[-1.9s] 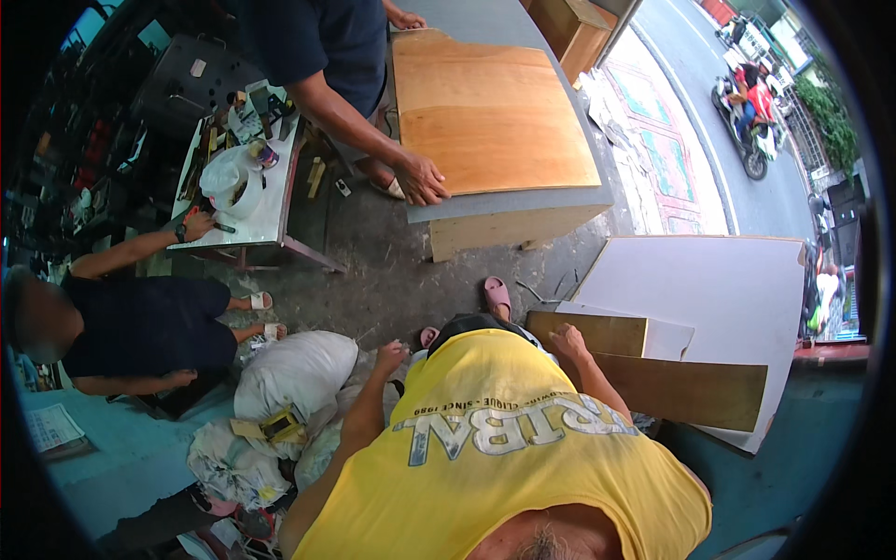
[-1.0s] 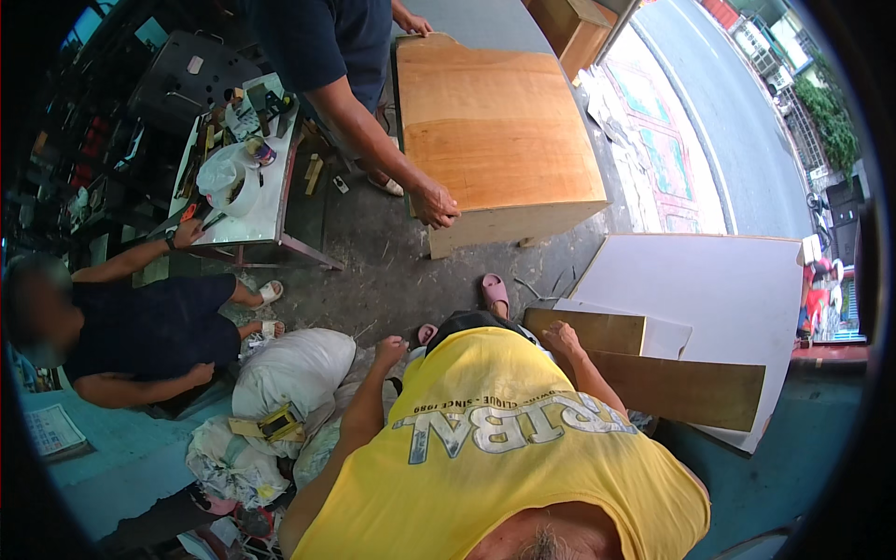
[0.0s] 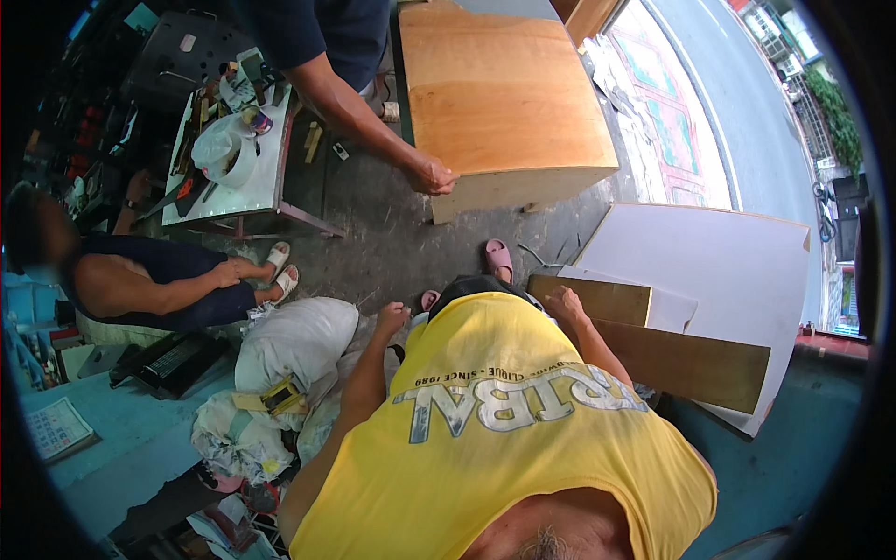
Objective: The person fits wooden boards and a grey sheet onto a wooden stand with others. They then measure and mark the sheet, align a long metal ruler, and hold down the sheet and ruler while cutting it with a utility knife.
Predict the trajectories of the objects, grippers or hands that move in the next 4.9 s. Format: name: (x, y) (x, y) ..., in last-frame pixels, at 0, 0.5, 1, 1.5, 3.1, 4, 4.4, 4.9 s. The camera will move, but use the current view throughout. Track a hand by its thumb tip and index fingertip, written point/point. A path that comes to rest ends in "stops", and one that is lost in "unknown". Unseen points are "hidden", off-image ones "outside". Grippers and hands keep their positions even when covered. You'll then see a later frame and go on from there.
left hand: (410, 310)/(402, 306) (410, 316)/(403, 311) (411, 314)/(405, 310) (412, 312)/(404, 307) (407, 308)/(401, 303) (415, 315)/(408, 304) (424, 288)/(413, 279) (425, 299)/(415, 291)
right hand: (546, 298)/(553, 298) (545, 299)/(553, 298) (544, 297)/(552, 296) (544, 297)/(551, 298) (540, 292)/(545, 293) (552, 254)/(559, 252) (556, 253)/(560, 254) (570, 246)/(572, 245)

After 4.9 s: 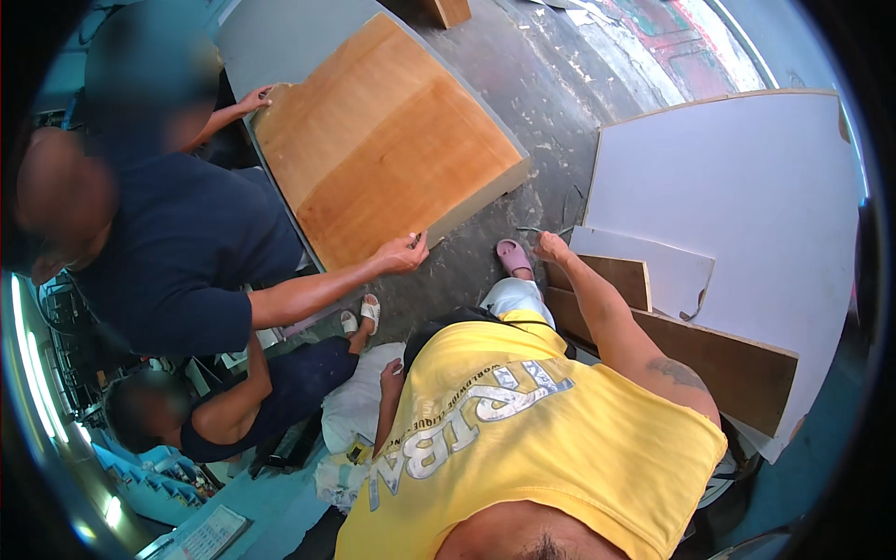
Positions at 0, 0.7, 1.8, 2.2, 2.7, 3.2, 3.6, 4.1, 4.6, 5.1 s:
left hand: (407, 368)/(400, 360) (417, 372)/(406, 366) (428, 392)/(422, 388) (425, 396)/(419, 387) (422, 403)/(419, 398) (420, 406)/(413, 398) (420, 410)/(413, 404) (417, 401)/(411, 395) (402, 402)/(399, 394) (402, 390)/(399, 384)
right hand: (533, 249)/(540, 242) (532, 252)/(537, 242) (519, 304)/(525, 294) (512, 325)/(522, 317) (518, 336)/(529, 326) (519, 329)/(529, 321) (533, 344)/(540, 334) (538, 336)/(543, 331) (504, 364)/(509, 359) (514, 363)/(522, 353)

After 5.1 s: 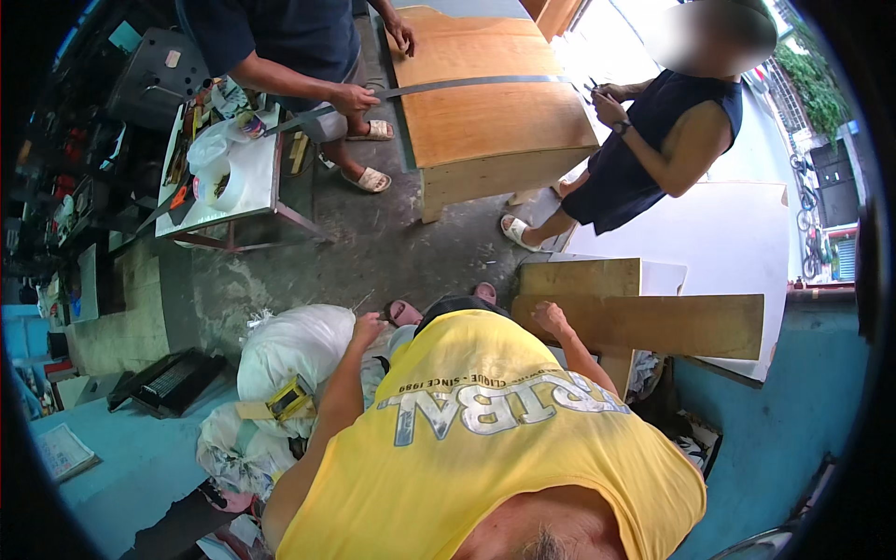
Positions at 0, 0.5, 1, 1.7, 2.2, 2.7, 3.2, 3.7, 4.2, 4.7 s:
left hand: (386, 326)/(381, 320) (392, 343)/(384, 336) (397, 342)/(391, 338) (402, 339)/(392, 330) (400, 335)/(391, 326) (401, 341)/(391, 333) (399, 338)/(389, 327) (400, 338)/(390, 327) (383, 341)/(375, 335) (333, 352)/(326, 348)
right hand: (531, 312)/(536, 308) (534, 311)/(538, 306) (537, 311)/(540, 306) (536, 308)/(538, 303) (534, 307)/(535, 299) (533, 308)/(533, 302) (533, 308)/(530, 302) (535, 304)/(530, 300) (529, 296)/(529, 296) (478, 261)/(469, 259)

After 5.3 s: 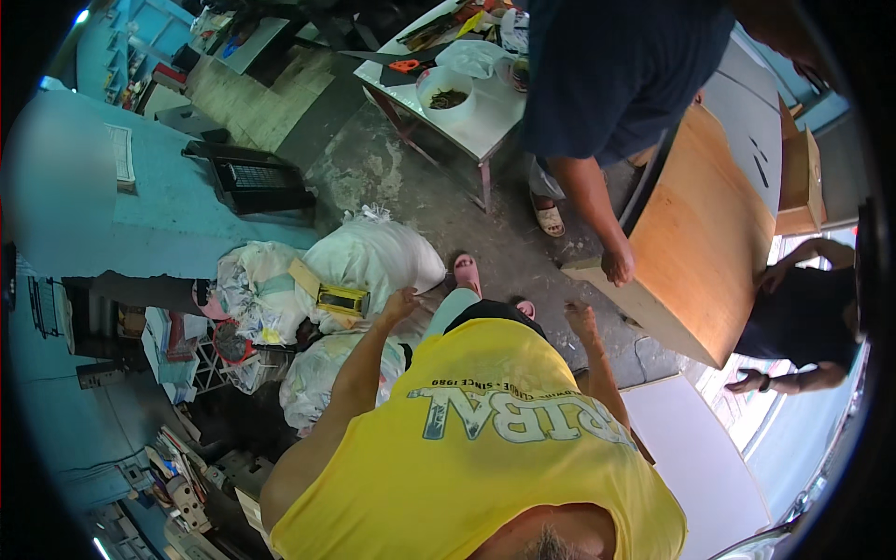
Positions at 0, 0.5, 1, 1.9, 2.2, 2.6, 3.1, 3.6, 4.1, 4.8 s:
marker pen: hidden hidden hidden hidden hidden hidden hidden hidden (310, 22) (360, 90)
cigarette: hidden hidden (409, 142) (343, 78) (301, 54) outside outside outside hidden hidden
left hand: (421, 304)/(416, 291) (384, 245)/(380, 237) (367, 220)/(363, 216) (299, 172)/(300, 173) (271, 153)/(270, 153) (277, 171)/(277, 173) (263, 43)/(264, 40) outside/(317, 0) outside/(296, 0) (297, 77)/(304, 76)
right hand: (568, 312)/(567, 301) (496, 224)/(495, 215) (421, 145)/(416, 141) (344, 80)/(343, 79) (304, 54)/(302, 52) outside outside outside outside (315, 63)/(318, 63)

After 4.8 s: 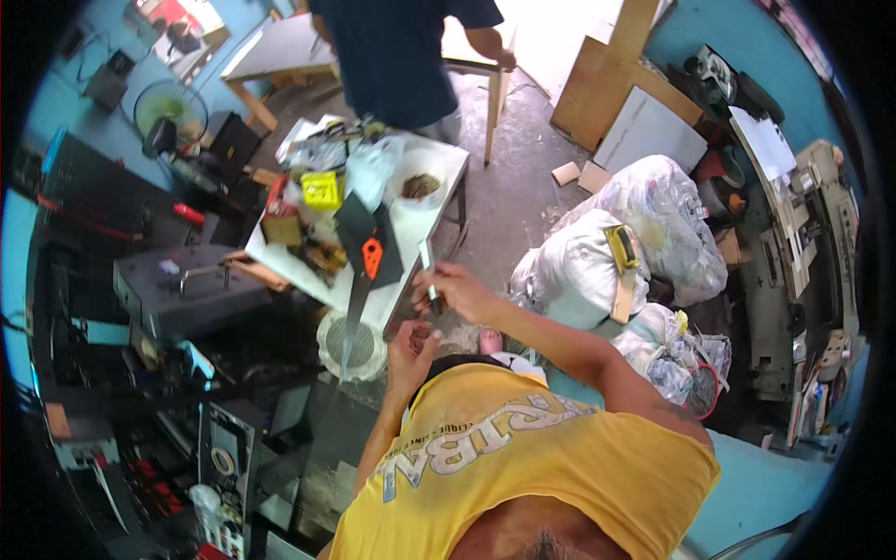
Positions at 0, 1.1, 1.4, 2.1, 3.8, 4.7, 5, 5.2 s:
marker pen: (428, 270) (548, 17) (542, 7) (560, 28) outside stops
left hand: (436, 335)/(430, 332) (474, 160)/(468, 152) (502, 126)/(491, 125) (503, 137)/(491, 132) (523, 162)/(511, 162) stops
right hand: (428, 277)/(422, 285) (550, 60)/(540, 63) (538, 45)/(529, 49) (551, 66)/(550, 65) (560, 112)/(560, 114) (583, 138)/(582, 139) stops

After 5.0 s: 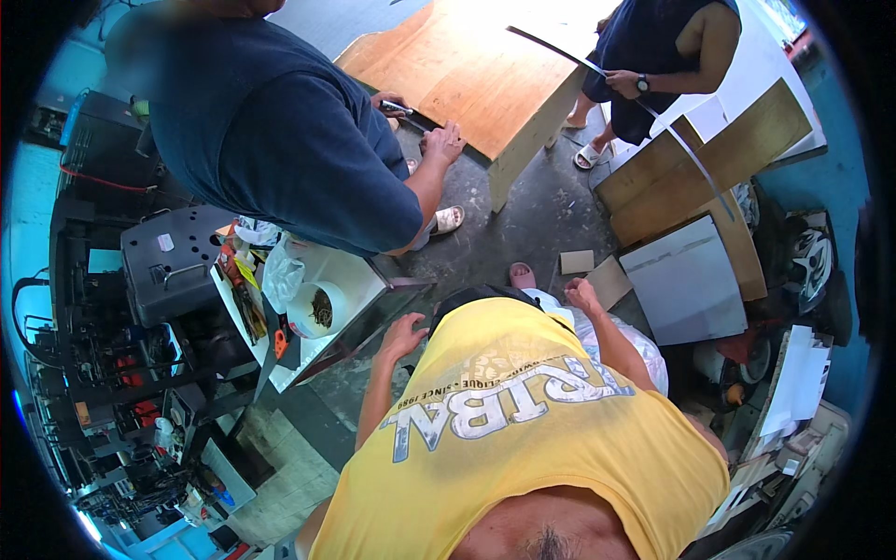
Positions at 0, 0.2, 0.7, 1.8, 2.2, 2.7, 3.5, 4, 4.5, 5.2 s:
right hand: (569, 290)/(570, 287) (567, 290)/(568, 287) (567, 291)/(568, 288) (569, 290)/(568, 287) (570, 289)/(569, 287) (567, 286)/(566, 284) (562, 283)/(561, 280) (559, 281)/(560, 278) stops

